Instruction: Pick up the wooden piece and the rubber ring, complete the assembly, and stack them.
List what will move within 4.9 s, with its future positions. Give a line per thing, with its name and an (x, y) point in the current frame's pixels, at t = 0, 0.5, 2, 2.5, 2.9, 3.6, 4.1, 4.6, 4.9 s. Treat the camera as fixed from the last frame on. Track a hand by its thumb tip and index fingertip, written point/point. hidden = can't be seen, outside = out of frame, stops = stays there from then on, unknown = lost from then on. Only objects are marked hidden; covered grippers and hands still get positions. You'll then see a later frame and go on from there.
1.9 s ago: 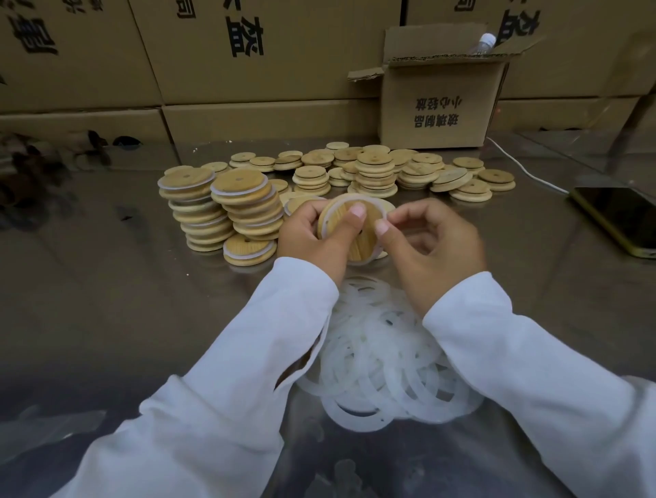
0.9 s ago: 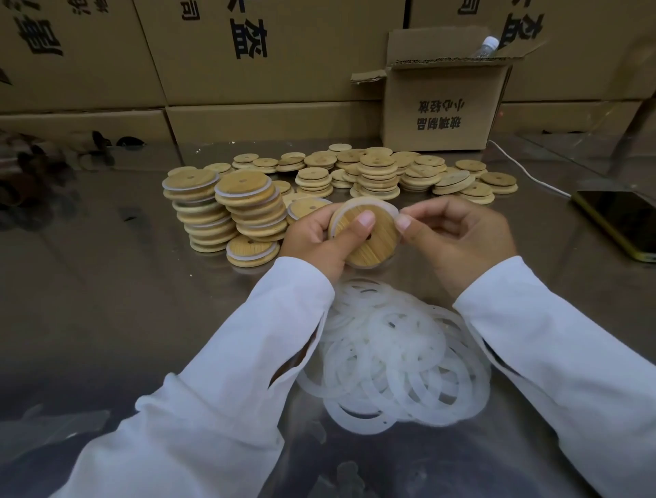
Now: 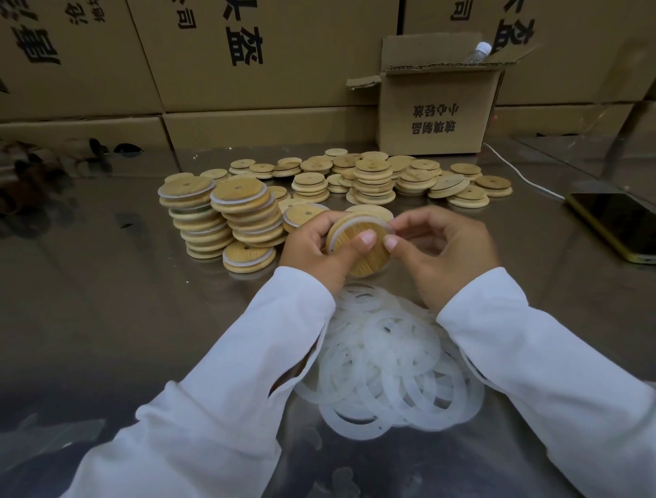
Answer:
round wooden lid with hole: (361, 245) (360, 246) (360, 247) (362, 243) (358, 245) (338, 228) (355, 231) stops
translucent white rubber ring: (361, 245) (360, 246) (363, 247) (364, 243) (358, 245) (338, 228) (356, 231) stops
left hand: (372, 233)/(369, 223) (373, 234)/(371, 218) (368, 229)/(372, 218) (370, 227)/(374, 214) (365, 226)/(368, 219) (334, 211)/(342, 203) (355, 214)/(361, 201) (356, 214)/(360, 198) (361, 216)/(365, 201)
right hand: (380, 237)/(382, 226) (381, 237)/(390, 238) (391, 241)/(400, 238) (390, 238)/(408, 236) (389, 240)/(399, 225) (371, 249)/(362, 217) (381, 234)/(384, 237) (383, 234)/(377, 245) (385, 232)/(380, 241)

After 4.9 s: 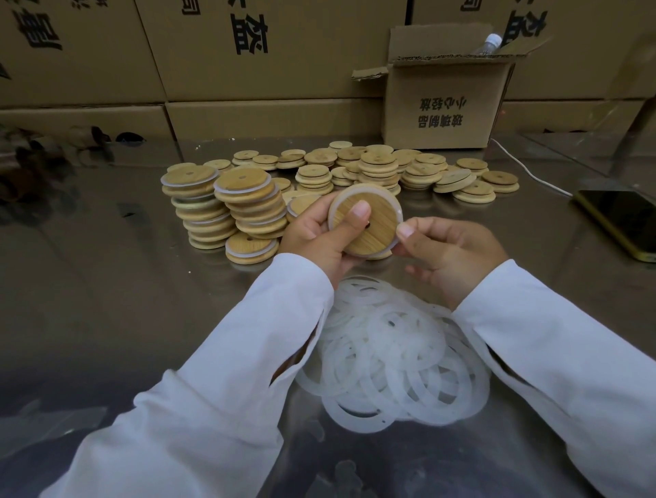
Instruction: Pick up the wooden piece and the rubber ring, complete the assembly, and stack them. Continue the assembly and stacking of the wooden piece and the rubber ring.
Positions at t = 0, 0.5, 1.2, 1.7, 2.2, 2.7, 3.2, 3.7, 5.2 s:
round wooden lid with hole: (365, 223) (369, 234) (383, 191) (374, 192) stops
translucent white rubber ring: (366, 223) (369, 234) (383, 193) (375, 195) stops
round wooden lid with hole: (378, 158) (378, 158) (378, 158) (378, 158) (381, 158) (374, 158) (346, 220) (342, 215) (374, 239)
left hand: (368, 208)/(372, 193) (373, 218)/(379, 210) (335, 203)/(347, 203) (336, 203)/(349, 199) (336, 208)/(350, 204) (323, 187)/(350, 198) (341, 205)/(355, 211) (337, 197)/(352, 201) (364, 212)/(379, 216)
right hand: (391, 225)/(387, 233) (394, 219)/(395, 215) (403, 183)/(407, 194) (392, 156)/(400, 154) (363, 161)/(384, 145) (362, 182)/(371, 117) (364, 252)/(380, 187) (364, 281)/(373, 278) (394, 215)/(400, 216)

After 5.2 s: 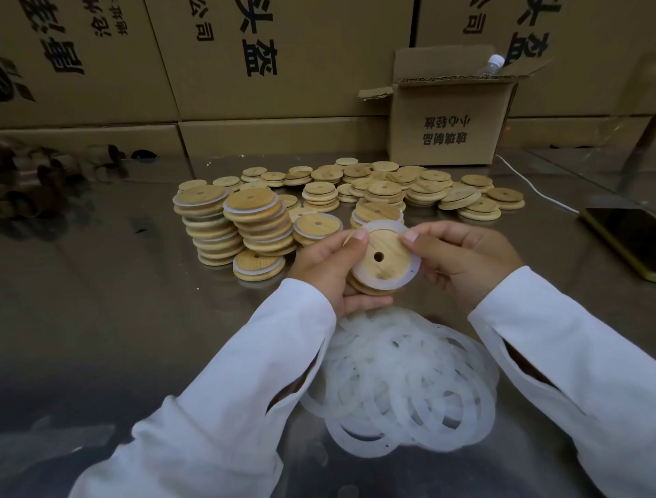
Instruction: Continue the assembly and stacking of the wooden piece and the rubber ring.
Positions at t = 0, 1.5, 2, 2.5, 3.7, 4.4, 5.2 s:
round wooden lid with hole: (378, 259) (382, 261) (379, 256) (376, 251) (365, 249) (367, 244) (374, 257)
translucent white rubber ring: (385, 255) (384, 253) (381, 251) (378, 247) (367, 245) (367, 240) (375, 254)
left hand: (368, 233)/(383, 236) (375, 235)/(389, 229) (374, 232)/(384, 224) (366, 225)/(381, 219) (353, 227)/(366, 221) (356, 228)/(365, 214) (371, 241)/(375, 235)
right hand: (397, 235)/(403, 237) (407, 227)/(408, 233) (403, 227)/(404, 235) (402, 227)/(404, 233) (395, 245)/(392, 261) (393, 241)/(394, 251) (394, 250)/(405, 252)

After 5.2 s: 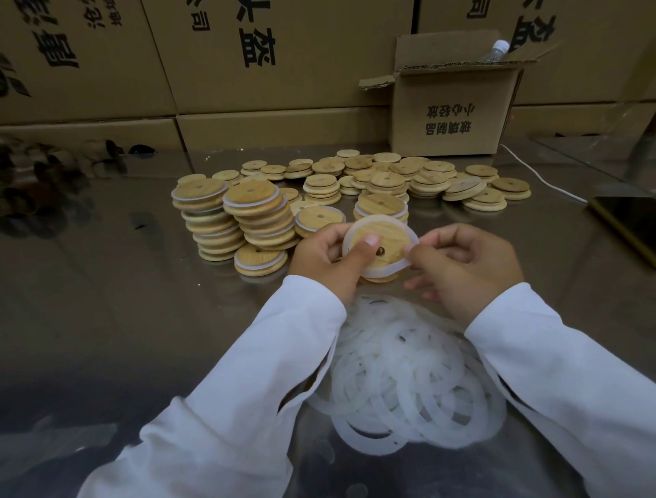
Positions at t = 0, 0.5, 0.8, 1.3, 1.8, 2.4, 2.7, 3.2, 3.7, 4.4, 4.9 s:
translucent white rubber ring: (380, 246) (382, 246) (385, 260) (386, 260) (383, 252) (380, 255) (387, 257) (386, 253) (382, 250) (376, 250) (377, 246)
left hand: (376, 233)/(379, 227) (380, 236)/(378, 230) (388, 256)/(387, 243) (386, 243)/(394, 233) (380, 237)/(389, 225) (377, 234)/(381, 233) (387, 244)/(385, 238) (375, 239)/(379, 233) (375, 235)/(376, 228) (369, 234)/(376, 228) (367, 233)/(377, 226)
right hand: (399, 243)/(411, 244) (404, 245)/(409, 250) (404, 235)/(411, 243) (400, 234)/(409, 246) (403, 229)/(410, 239) (397, 234)/(404, 236) (408, 235)/(410, 243) (415, 235)/(417, 241) (400, 232)/(408, 241) (404, 237)/(411, 252) (404, 232)/(412, 243)

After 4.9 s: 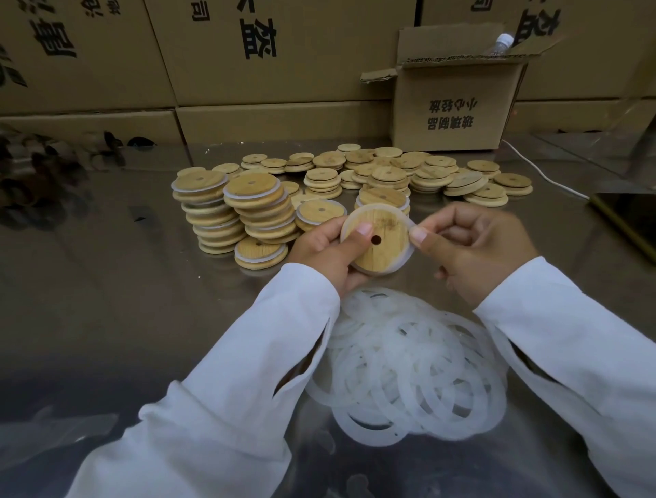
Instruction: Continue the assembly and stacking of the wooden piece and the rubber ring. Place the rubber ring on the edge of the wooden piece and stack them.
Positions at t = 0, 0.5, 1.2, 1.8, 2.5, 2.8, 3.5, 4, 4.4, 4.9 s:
round wooden lid with hole: (376, 239) (373, 236) (377, 247) (374, 243) (378, 240) (374, 237) (360, 185) (326, 187) (319, 201) (319, 201)
translucent white rubber ring: (378, 239) (373, 237) (377, 246) (376, 243) (380, 240) (374, 237) (361, 186) (326, 189) (319, 204) (319, 204)
left hand: (368, 226)/(379, 220) (369, 217)/(375, 220) (375, 229)/(383, 222) (369, 227)/(378, 216) (372, 225)/(379, 216) (367, 224)/(375, 215) (338, 215)/(341, 215) (291, 224)/(300, 223) (306, 217)/(310, 210) (343, 229)/(351, 226)
right hand: (406, 225)/(415, 236) (392, 234)/(404, 241) (406, 232)/(413, 246) (405, 229)/(411, 242) (405, 237)/(409, 233) (402, 237)/(410, 222) (381, 189)/(387, 195) (330, 163)/(370, 161) (363, 153)/(363, 154) (376, 178)/(394, 157)

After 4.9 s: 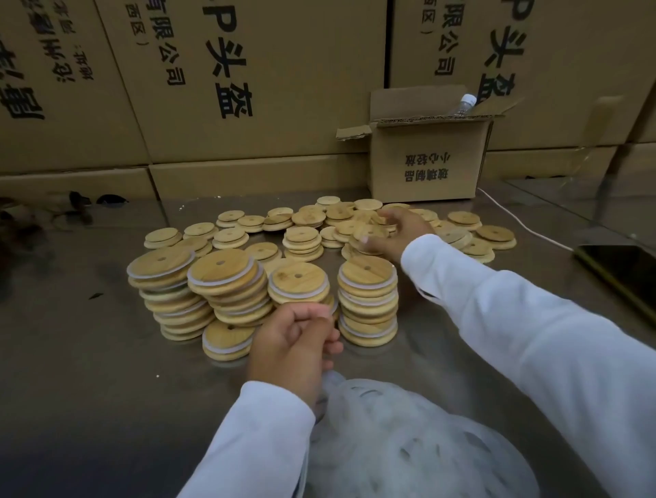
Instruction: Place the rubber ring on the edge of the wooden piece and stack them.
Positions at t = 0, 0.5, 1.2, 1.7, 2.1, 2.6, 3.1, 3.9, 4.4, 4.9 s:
round wooden lid with hole: (371, 232) (386, 202) (343, 318) (340, 319) (337, 319) (389, 354) (405, 365) (389, 349) (385, 346) (381, 329)
translucent white rubber ring: hidden hidden hidden hidden (388, 387) (410, 356) (411, 359) (390, 345) (387, 342) (380, 325)
left hand: (326, 312)/(335, 311) (329, 304)/(339, 302) (330, 295)/(339, 310) (328, 296)/(339, 305) (330, 297)/(339, 296) (391, 329)/(399, 322) (397, 338)/(413, 327) (370, 324)/(391, 307) (365, 321)/(387, 311) (360, 312)/(376, 297)
right hand: (359, 239)/(375, 215) (369, 217)/(388, 162) (384, 341)/(388, 297) (363, 386)/(369, 393) (387, 355)/(392, 363) (408, 312)/(415, 312) (402, 314)/(405, 315) (407, 311)/(412, 323) stops

